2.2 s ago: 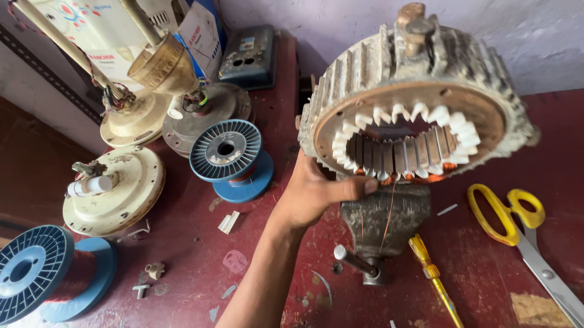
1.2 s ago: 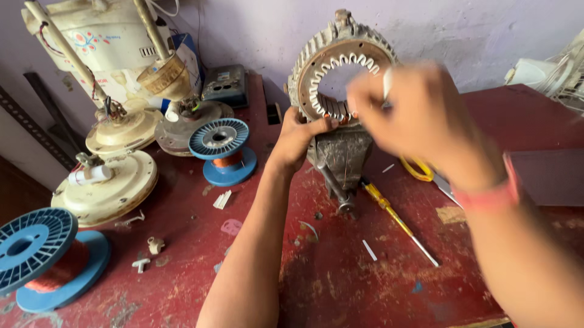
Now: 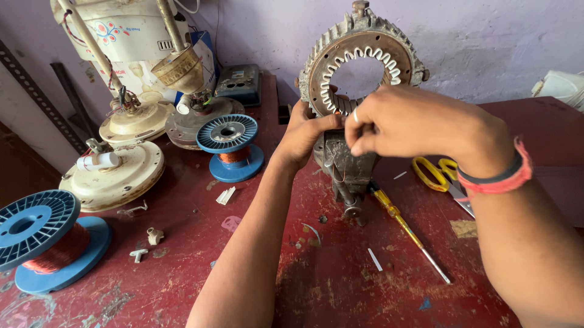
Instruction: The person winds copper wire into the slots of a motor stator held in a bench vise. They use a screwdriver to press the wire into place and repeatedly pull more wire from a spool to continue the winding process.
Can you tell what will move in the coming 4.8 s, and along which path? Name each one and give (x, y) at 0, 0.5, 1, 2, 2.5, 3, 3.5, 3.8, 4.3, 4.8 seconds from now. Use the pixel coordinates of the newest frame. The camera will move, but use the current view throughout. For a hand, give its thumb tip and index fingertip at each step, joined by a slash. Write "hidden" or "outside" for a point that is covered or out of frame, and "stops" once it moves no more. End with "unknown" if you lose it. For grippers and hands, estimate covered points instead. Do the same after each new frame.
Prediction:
thin copper wire strand: (356, 164) hidden hidden hidden hidden hidden (366, 102) (358, 106) (355, 115) (338, 98)
left hand: (342, 119)/(340, 99) (344, 120)/(341, 97) (341, 119)/(336, 97) (344, 113)/(340, 92) (359, 115)/(347, 81) (355, 116)/(346, 86) (304, 115)/(295, 86) (326, 113)/(348, 103) (323, 117)/(353, 109) (337, 64)/(357, 44)
right hand: (354, 153)/(350, 145) (335, 234)/(334, 230) (377, 154)/(354, 136) (347, 205)/(356, 210) (301, 239)/(351, 240) (329, 248)/(314, 243) (355, 122)/(393, 141) (347, 133)/(389, 151) (340, 156)/(389, 163) (348, 160)/(337, 137)

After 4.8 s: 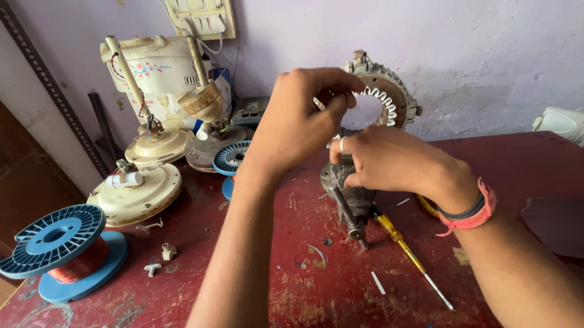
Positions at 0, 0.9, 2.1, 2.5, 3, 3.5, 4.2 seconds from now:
thin copper wire strand: (340, 128) hidden (384, 152) (380, 143) (366, 164) (363, 155) (364, 155)
left hand: (340, 100)/(357, 85) (350, 165)/(361, 158) (350, 141)/(328, 99) (350, 141)/(341, 115) (348, 146)/(342, 113) (347, 141)/(344, 116) (347, 142)/(347, 115)
right hand: (350, 183)/(340, 161) (345, 183)/(356, 176) (385, 129)/(386, 126) (370, 157)/(381, 141) (362, 141)/(364, 141) (375, 124)/(382, 126) (372, 126)/(380, 128)

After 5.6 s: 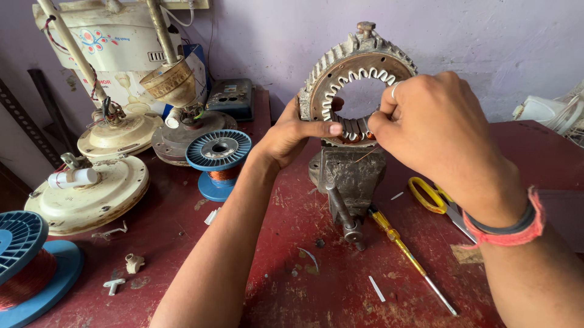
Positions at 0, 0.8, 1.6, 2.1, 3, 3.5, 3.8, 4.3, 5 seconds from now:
thin copper wire strand: (363, 157) (369, 159) (364, 160) (358, 158) (358, 156) (354, 157) (359, 160) (367, 165) (382, 181)
left hand: (336, 131)/(332, 90) (340, 137)/(343, 107) (336, 139)/(335, 104) (331, 136)/(338, 106) (335, 135)/(339, 108) (332, 132)/(334, 103) (338, 137)/(340, 110) (340, 137)/(331, 98) (366, 209)/(358, 139)
right hand: (377, 115)/(386, 119) (376, 121)/(388, 128) (368, 130)/(376, 129) (351, 131)/(366, 131) (345, 139)/(369, 137) (339, 141)/(369, 142) (344, 139)/(367, 145) (365, 135)/(382, 156) (396, 232)/(448, 267)

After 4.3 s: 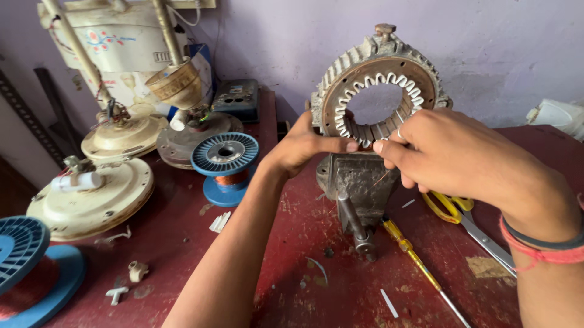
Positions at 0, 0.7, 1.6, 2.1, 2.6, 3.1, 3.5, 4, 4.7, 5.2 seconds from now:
thin copper wire strand: (381, 178) (400, 198) (384, 199) (378, 185) (385, 218) hidden hidden hidden (376, 175) (378, 157)
left hand: (352, 147)/(342, 106) (383, 228)/(372, 151) (360, 145)/(358, 116) (358, 137)/(356, 113) (363, 139)/(370, 122) (370, 141)/(370, 123) (368, 138)/(370, 120) (367, 141)/(366, 124) (372, 142)/(371, 126) (373, 143)/(368, 118)
right hand: (380, 147)/(397, 169) (415, 253)/(472, 292) (391, 230)/(428, 255) (415, 187)/(422, 193) (398, 211)/(393, 184) outside/(371, 312) (427, 175)/(391, 140) (391, 166)/(388, 161) (424, 184)/(392, 166) (399, 204)/(388, 195)

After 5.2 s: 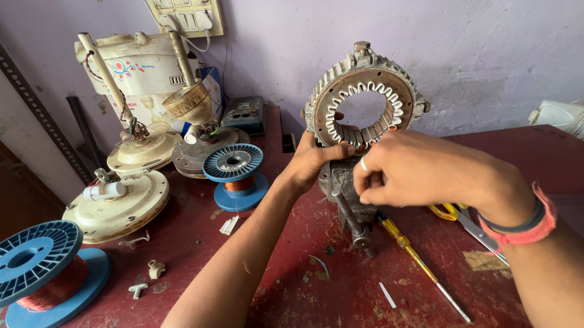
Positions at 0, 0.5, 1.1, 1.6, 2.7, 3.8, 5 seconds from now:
thin copper wire strand: (354, 162) (358, 182) (363, 209) (356, 201) (352, 195) (347, 143) (345, 144)
left hand: (351, 150)/(349, 129) (361, 156)/(355, 127) (349, 153)/(342, 120) (344, 153)/(345, 125) (296, 87)/(342, 101) (288, 91)/(339, 107) (304, 126)/(325, 119)
right hand: (368, 200)/(362, 193) (335, 230)/(348, 226) (375, 133)/(360, 121) (367, 124)/(348, 113) (363, 131)/(345, 117) (353, 143)/(352, 135) (346, 147)/(353, 139)

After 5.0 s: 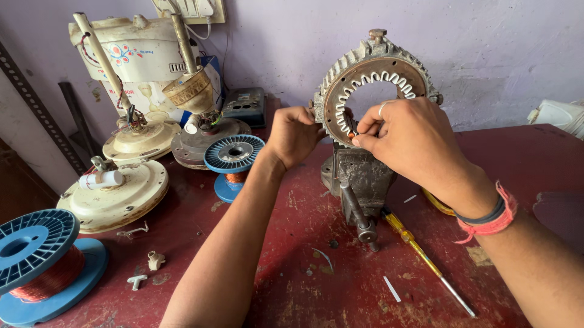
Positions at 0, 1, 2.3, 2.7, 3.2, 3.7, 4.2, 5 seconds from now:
thin copper wire strand: (352, 137) hidden hidden hidden (339, 204) (334, 202) (378, 138) (393, 116)
left hand: (310, 118)/(332, 111) (357, 135)/(347, 116) (359, 142)/(348, 108) (346, 128)/(347, 105) (359, 142)/(355, 111) (357, 142)/(354, 111) (357, 144)/(354, 121) (356, 140)/(357, 127)
right hand: (355, 139)/(363, 131) (355, 138)/(362, 131) (371, 145)/(365, 137) (376, 129)/(375, 124) (369, 126)/(371, 125) (367, 125)/(369, 126) (386, 135)/(388, 128) (403, 146)/(399, 146)

